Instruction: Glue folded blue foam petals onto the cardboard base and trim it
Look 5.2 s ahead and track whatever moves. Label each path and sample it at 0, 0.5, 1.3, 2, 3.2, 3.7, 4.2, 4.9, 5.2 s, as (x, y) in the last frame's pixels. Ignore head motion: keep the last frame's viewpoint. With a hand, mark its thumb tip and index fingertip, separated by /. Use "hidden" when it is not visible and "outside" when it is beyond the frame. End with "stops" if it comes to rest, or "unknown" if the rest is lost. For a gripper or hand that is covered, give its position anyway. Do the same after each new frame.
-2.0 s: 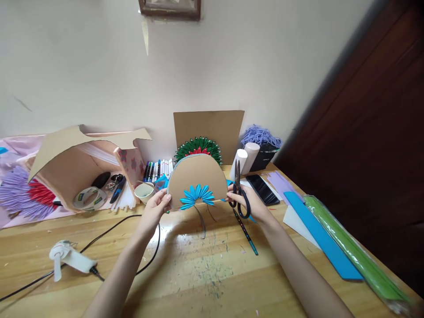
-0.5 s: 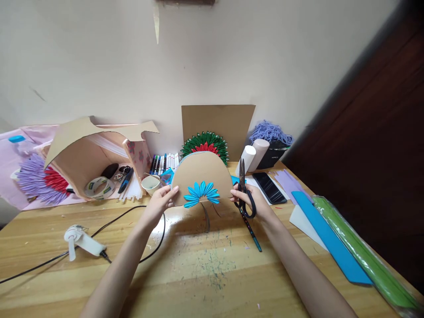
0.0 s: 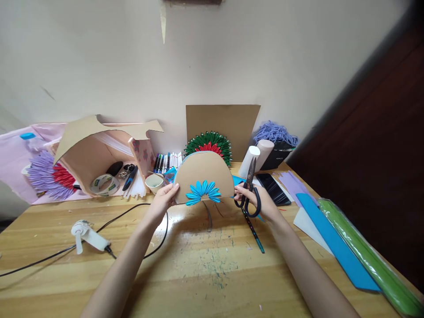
semicircular cardboard base with blue petals: (204, 178) (204, 178) (198, 170) (202, 172) (193, 171) (189, 172) (192, 175) (188, 177) (190, 180)
black scissors: (248, 187) (247, 188) (229, 197) (231, 199) hidden (226, 203) stops
left hand: (182, 185)/(186, 187) (184, 190)/(186, 190) (180, 184)/(183, 183) (185, 187)/(189, 188) (177, 185)/(178, 188) (171, 185)/(170, 189) (174, 186)/(171, 192) (169, 182)/(168, 185) (170, 184)/(168, 188)
right hand: (236, 187)/(235, 190) (234, 189)/(237, 191) (240, 195)/(217, 205) (242, 197)/(219, 205) unknown

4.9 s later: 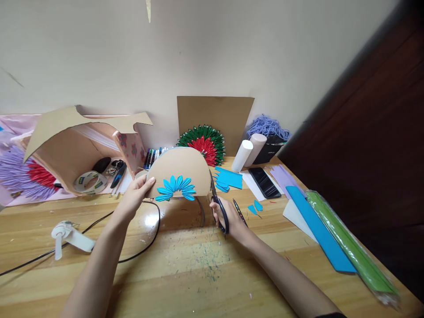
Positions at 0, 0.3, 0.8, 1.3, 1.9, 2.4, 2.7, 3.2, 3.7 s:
semicircular cardboard base with blue petals: (180, 173) (181, 176) (180, 177) (182, 178) (205, 190) (200, 188) (202, 189) (203, 191) (195, 165)
black scissors: (216, 201) (215, 201) (216, 200) (218, 201) (237, 181) (240, 182) (236, 187) (245, 179) (230, 189)
left hand: (158, 179)/(158, 182) (160, 180)/(158, 185) (159, 180)/(155, 186) (160, 181)/(160, 184) (182, 188)/(188, 184) (177, 193)/(180, 187) (177, 192)/(181, 188) (185, 192)/(183, 189) (199, 187)/(193, 173)
right hand: (210, 203)/(212, 212) (214, 202)/(210, 212) (210, 205)/(213, 211) (208, 202)/(214, 208) (229, 187)/(230, 186) (229, 184)/(228, 183) (225, 191)/(227, 185) (236, 178)/(235, 179) (222, 188)/(216, 193)

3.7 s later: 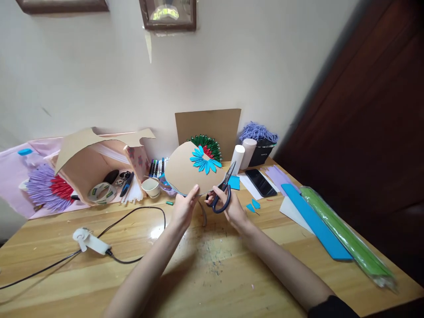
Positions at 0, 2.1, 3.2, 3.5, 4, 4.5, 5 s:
semicircular cardboard base with blue petals: (193, 169) (190, 179) (193, 176) (192, 175) (192, 173) (191, 184) (185, 199)
black scissors: (224, 186) (220, 200) (224, 189) (226, 188) (227, 184) (231, 183) (228, 185)
left hand: (198, 186)/(192, 176) (197, 192)/(197, 188) (196, 188)/(189, 179) (194, 188)/(186, 178) (191, 185)/(184, 175) (180, 190)/(179, 177) (176, 184)/(178, 184)
right hand: (216, 186)/(213, 191) (220, 196)/(210, 213) (226, 187)/(218, 200) (223, 187)/(220, 198) (224, 183)/(224, 194) (223, 181)/(222, 192) (216, 185)/(216, 192)

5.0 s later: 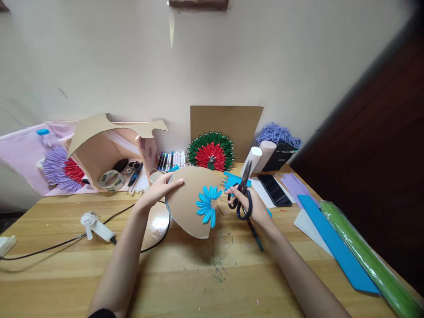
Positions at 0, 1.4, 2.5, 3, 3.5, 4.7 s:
semicircular cardboard base with blue petals: (194, 198) (203, 184) (193, 199) (223, 178) (221, 192) (217, 148)
black scissors: (242, 189) hidden (230, 194) (262, 182) (250, 185) (263, 182)
left hand: (186, 181)/(188, 181) (184, 173)/(189, 172) (179, 179)/(179, 185) (194, 178)/(205, 185) (203, 190)/(203, 186) (197, 149)/(197, 147)

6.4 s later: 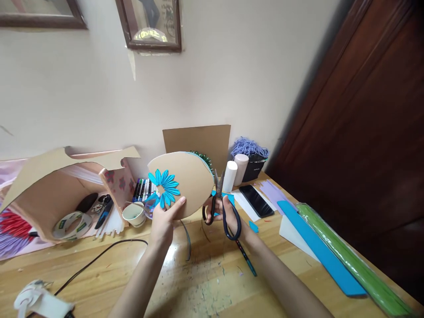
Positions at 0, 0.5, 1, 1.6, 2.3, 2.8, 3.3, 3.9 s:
semicircular cardboard base with blue petals: (182, 183) (183, 185) (183, 185) (186, 191) (183, 183) stops
left hand: (185, 198)/(182, 191) (186, 199)/(183, 194) (184, 199)/(179, 195) (177, 203)/(175, 198) (186, 198)/(178, 185) stops
right hand: (225, 195)/(207, 208) (220, 206)/(212, 218) (216, 205)/(212, 218) (215, 196)/(214, 207) (219, 200)/(202, 216) (214, 208)/(210, 220) (211, 208)/(210, 219) (217, 203)/(210, 215)

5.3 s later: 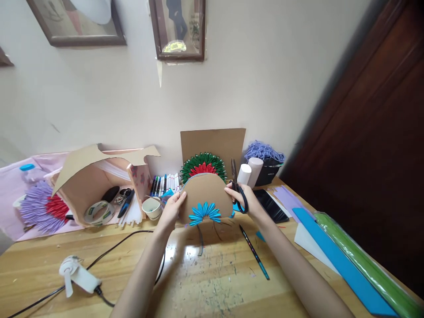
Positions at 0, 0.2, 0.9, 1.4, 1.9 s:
semicircular cardboard base with blue petals: (206, 198) (209, 198) (215, 207) (218, 204) (200, 238)
black scissors: (235, 185) (238, 186) (244, 201) (251, 197) (263, 229)
left hand: (189, 192)/(192, 191) (191, 193)/(194, 193) (192, 208)/(199, 199) (200, 202)/(198, 195) (184, 231)/(184, 229)
right hand: (225, 189)/(226, 190) (227, 190)/(229, 191) (235, 203)/(237, 203) (241, 201)/(242, 202) (261, 230)/(267, 235)

